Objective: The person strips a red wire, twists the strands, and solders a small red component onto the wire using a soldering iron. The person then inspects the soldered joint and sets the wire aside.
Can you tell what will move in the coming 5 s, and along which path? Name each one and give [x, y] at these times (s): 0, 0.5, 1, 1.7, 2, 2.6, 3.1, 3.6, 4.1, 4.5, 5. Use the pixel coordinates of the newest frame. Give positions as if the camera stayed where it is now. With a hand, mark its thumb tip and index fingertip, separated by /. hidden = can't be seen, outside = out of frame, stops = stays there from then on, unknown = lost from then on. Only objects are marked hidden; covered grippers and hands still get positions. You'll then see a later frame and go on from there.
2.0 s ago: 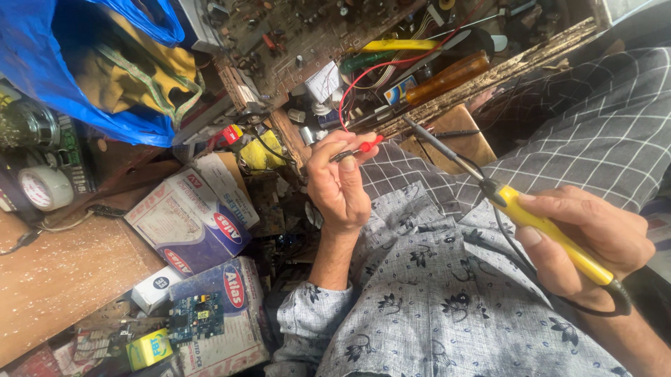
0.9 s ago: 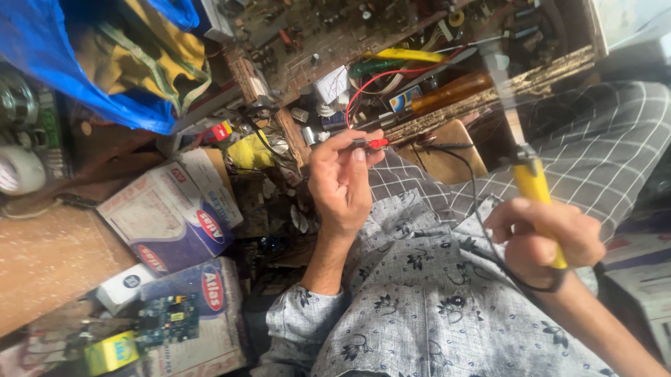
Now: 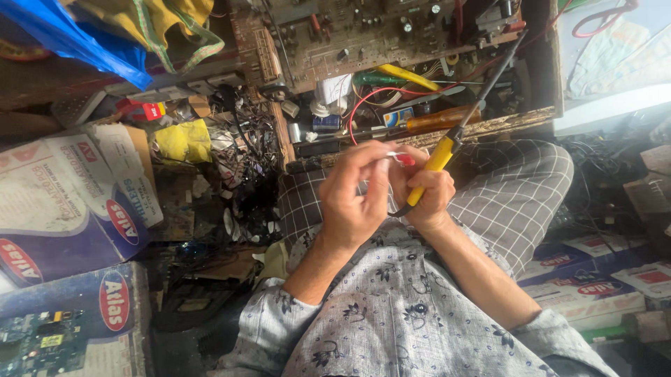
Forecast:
yellow-handled soldering iron: [445, 152] [441, 151] [438, 149] [421, 133] [419, 129] [416, 129] [421, 136] [507, 210] [533, 202] [519, 204] [521, 198]
red test probe with red wire: [406, 159] [395, 159] [394, 158] [387, 153] [383, 150] [379, 151] stops
small black component: [388, 155] [352, 140] [352, 145] [338, 148] [357, 148] [358, 151] [359, 149] [357, 151] [348, 156] stops
left hand: [382, 161]/[382, 146] [353, 153]/[344, 122] [357, 160]/[352, 128] [345, 158]/[343, 142] [361, 160]/[356, 141] [366, 156]/[358, 146] [367, 154]/[359, 147] [364, 153]/[358, 150] [355, 156]/[347, 154] [358, 159]/[348, 154] [361, 163]/[350, 155]
right hand: [390, 161]/[417, 173] [388, 158]/[414, 173] [385, 158]/[411, 173] [383, 153]/[404, 163] [383, 154]/[404, 158] [379, 158]/[401, 160] [383, 181]/[407, 174] [502, 290]/[513, 223] [544, 296]/[546, 212] [527, 284]/[532, 214] [516, 259]/[534, 210]

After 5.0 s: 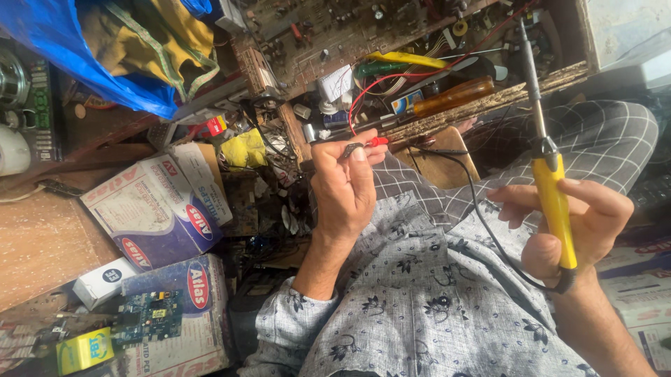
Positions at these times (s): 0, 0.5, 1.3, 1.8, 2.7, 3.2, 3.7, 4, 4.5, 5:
yellow-handled soldering iron: [548, 171] [531, 167] [512, 189] [475, 204] [472, 213] stops
small black component: [351, 150] [352, 150] [353, 152] [353, 156] [360, 162] stops
left hand: [361, 151]/[353, 145] [363, 151]/[354, 146] [364, 152]/[354, 150] [364, 156]/[354, 152] [372, 164]/[358, 161] stops
right hand: [540, 242]/[571, 184] [540, 232]/[553, 180] [519, 217]/[539, 187] [491, 231]/[492, 197] [488, 245]/[487, 207] stops

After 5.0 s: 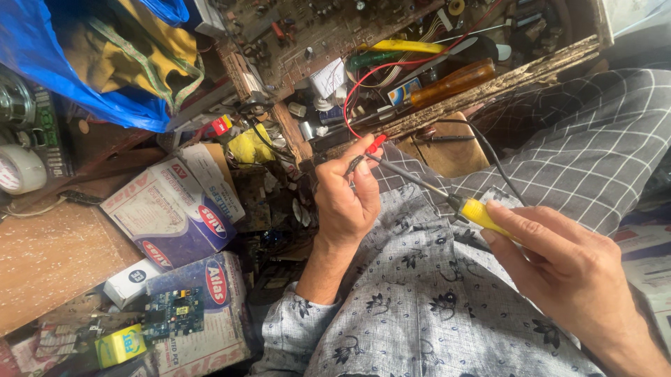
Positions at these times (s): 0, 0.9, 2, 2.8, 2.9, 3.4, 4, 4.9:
yellow-handled soldering iron: [475, 210] [513, 197] [512, 196] [511, 197] [510, 197] [511, 199] [511, 198] [539, 182]
red test probe with red wire: [375, 143] [380, 137] [381, 138] [381, 138] [381, 138] [381, 140] [382, 138] [376, 127]
small black component: [355, 162] [377, 150] [377, 150] [378, 151] [378, 151] [378, 152] [378, 150] [324, 127]
left hand: [367, 163]/[352, 162] [389, 150]/[373, 136] [389, 153]/[374, 138] [389, 154]/[373, 141] [389, 153]/[373, 140] [389, 154]/[373, 138] [389, 155]/[374, 139] [330, 124]/[338, 120]
right hand: [492, 243]/[488, 203] [530, 218]/[533, 185] [528, 220]/[532, 186] [528, 221]/[530, 188] [527, 221]/[530, 188] [528, 222]/[529, 190] [527, 219]/[532, 186] [553, 206]/[565, 176]

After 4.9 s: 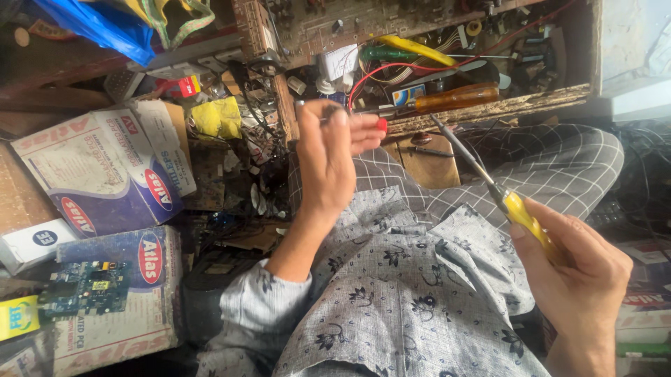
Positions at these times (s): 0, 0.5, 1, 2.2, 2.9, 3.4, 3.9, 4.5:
yellow-handled soldering iron: [514, 205] [589, 217] hidden hidden hidden hidden hidden hidden
red test probe with red wire: [381, 125] [391, 118] [393, 125] [284, 199] [261, 180] [123, 144] [244, 151] [388, 145]
wooden drawer of tools: [435, 73] [435, 73] [435, 73] [435, 73] [435, 73] [433, 73] [423, 101] [427, 101]
left hand: [337, 112]/[343, 110] [343, 93]/[318, 63] [400, 132]/[397, 122] [278, 238]/[303, 198] [297, 212]/[315, 204] [226, 201]/[246, 177] [289, 208]/[317, 184] [374, 164]/[380, 146]
right hand: [521, 229]/[537, 204] [596, 246]/[607, 231] outside [409, 65]/[415, 53] [417, 106]/[421, 88] [402, 155]/[409, 122] [398, 196]/[396, 174] [402, 149]/[401, 130]

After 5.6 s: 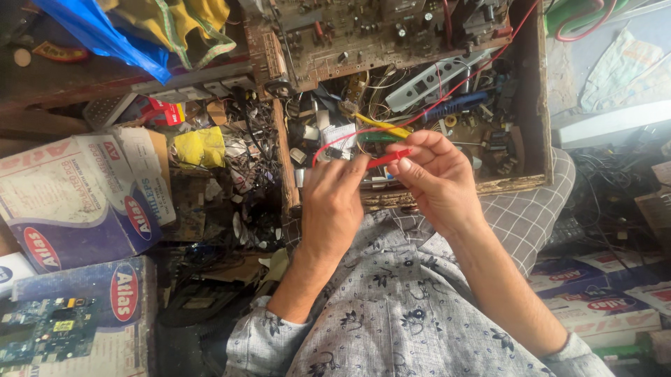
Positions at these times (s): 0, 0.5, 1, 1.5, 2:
right hand: [405, 161]/[411, 141] [418, 146]/[407, 147] [448, 132]/[434, 138] [472, 128]/[457, 161] [381, 185]/[379, 163]

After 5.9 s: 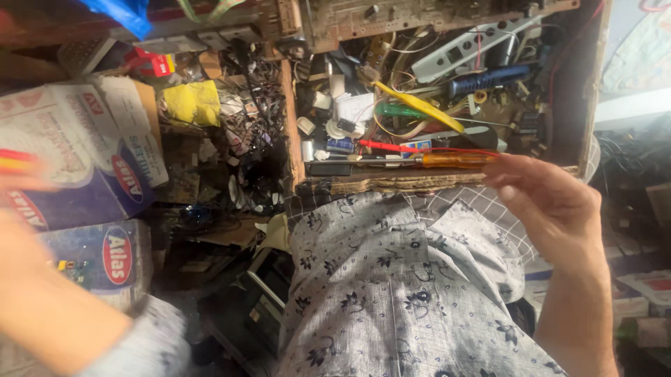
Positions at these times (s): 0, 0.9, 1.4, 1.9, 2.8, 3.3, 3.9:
red test probe with red wire: [388, 147] [391, 149] [386, 140] [438, 125] [378, 105] [389, 129] [392, 137]
red and yellow wire cutter: [13, 161] [651, 217] [641, 213] [562, 207] [550, 243] [432, 181] [432, 178]
left hand: [75, 175]/[50, 175] [371, 144]/[372, 145] [391, 154]/[395, 135] [442, 142]/[444, 143] [395, 105]/[386, 96] [405, 132]/[384, 119] [406, 141]/[390, 127]
right hand: [502, 190]/[501, 155] [664, 267]/[635, 183] [573, 231]/[647, 176] [523, 225]/[574, 153] [496, 269]/[530, 174] [416, 212]/[401, 163] [419, 207]/[397, 164]

